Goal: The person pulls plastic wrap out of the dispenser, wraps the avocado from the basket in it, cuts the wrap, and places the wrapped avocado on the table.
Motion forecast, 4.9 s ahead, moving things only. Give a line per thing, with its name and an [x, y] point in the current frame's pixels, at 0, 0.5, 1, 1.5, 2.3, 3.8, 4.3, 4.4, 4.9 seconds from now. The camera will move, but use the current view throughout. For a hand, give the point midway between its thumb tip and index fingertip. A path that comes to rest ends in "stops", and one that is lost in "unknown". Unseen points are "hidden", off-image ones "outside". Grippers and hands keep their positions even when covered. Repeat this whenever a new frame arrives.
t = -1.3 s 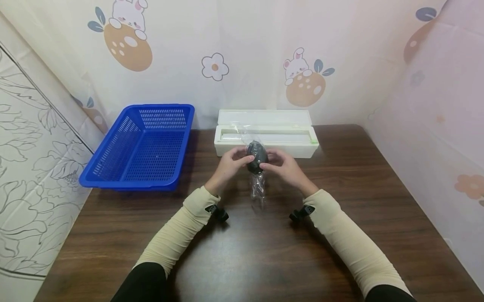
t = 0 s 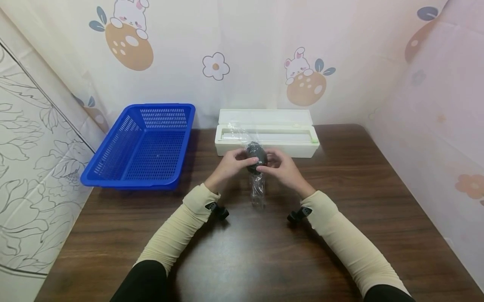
dark avocado in plastic wrap: [256, 158] [255, 160] [255, 160] [256, 159] [260, 160] [253, 169] stops
left hand: [264, 156] [263, 157] [263, 156] [265, 157] [258, 149] [249, 132] [249, 138] [250, 139] [252, 141]
right hand: [267, 160] [268, 162] [270, 162] [264, 164] [267, 163] [261, 171] stops

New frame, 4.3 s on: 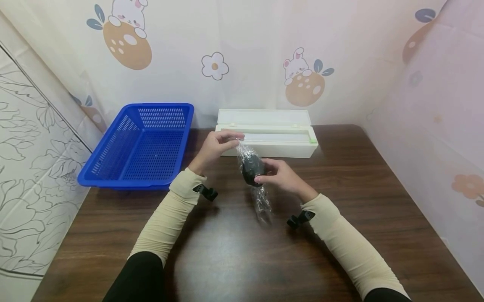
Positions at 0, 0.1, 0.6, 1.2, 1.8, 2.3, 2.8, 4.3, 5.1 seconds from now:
dark avocado in plastic wrap: [253, 169] [253, 170] [253, 169] [252, 168] [254, 163] [258, 156] [261, 153] [254, 153] [252, 155]
left hand: [248, 138] [249, 139] [252, 141] [253, 145] [254, 150] [256, 153] [255, 145] [256, 144] [257, 149]
right hand: [262, 171] [261, 171] [261, 171] [261, 170] [262, 165] [267, 157] [269, 156] [261, 155] [260, 157]

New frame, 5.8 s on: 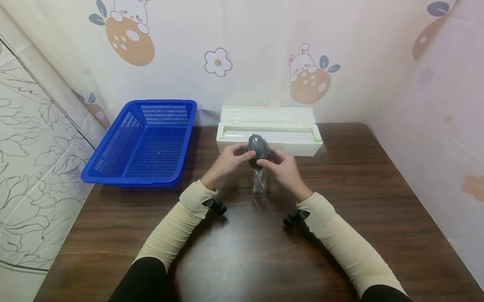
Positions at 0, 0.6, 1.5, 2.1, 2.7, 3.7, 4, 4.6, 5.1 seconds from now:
dark avocado in plastic wrap: [259, 152] [257, 155] [256, 154] [256, 155] [255, 155] [248, 147] [242, 142] stops
left hand: [262, 150] [263, 154] [263, 154] [263, 156] [260, 155] [256, 146] [250, 141] stops
right hand: [267, 153] [265, 155] [267, 154] [267, 156] [266, 158] [267, 159] [265, 163] [261, 166] [261, 167]

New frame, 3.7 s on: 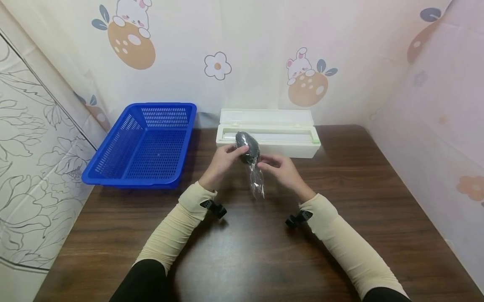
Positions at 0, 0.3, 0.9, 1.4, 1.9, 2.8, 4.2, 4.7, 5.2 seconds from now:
dark avocado in plastic wrap: [247, 148] [241, 144] [239, 141] [240, 141] [240, 142] [251, 156] [258, 159] stops
left hand: [255, 147] [249, 143] [246, 142] [246, 140] [246, 140] [258, 152] [264, 158] stops
right hand: [266, 161] [264, 164] [260, 167] [260, 168] [264, 169] [270, 166] [275, 159] [273, 153] [271, 155]

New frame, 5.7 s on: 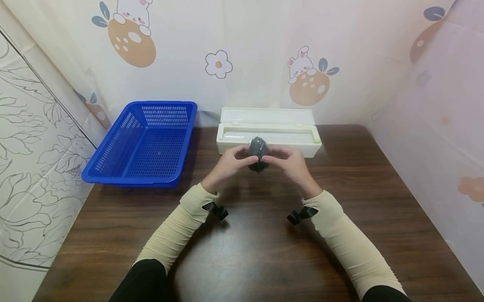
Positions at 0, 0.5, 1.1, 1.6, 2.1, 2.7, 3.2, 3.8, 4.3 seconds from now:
left hand: [265, 153] [262, 152] [262, 153] [263, 154] [261, 151] [261, 150] [260, 148] stops

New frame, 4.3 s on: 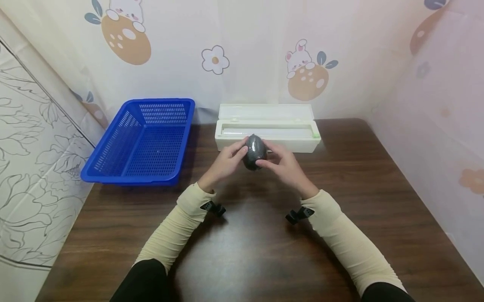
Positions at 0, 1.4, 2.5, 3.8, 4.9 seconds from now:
dark avocado in plastic wrap: [254, 152] [254, 154] [254, 162] [256, 168] [257, 168]
left hand: [256, 142] [256, 147] [258, 157] [260, 163] [260, 164]
right hand: [266, 149] [268, 152] [266, 160] [269, 168] [270, 168]

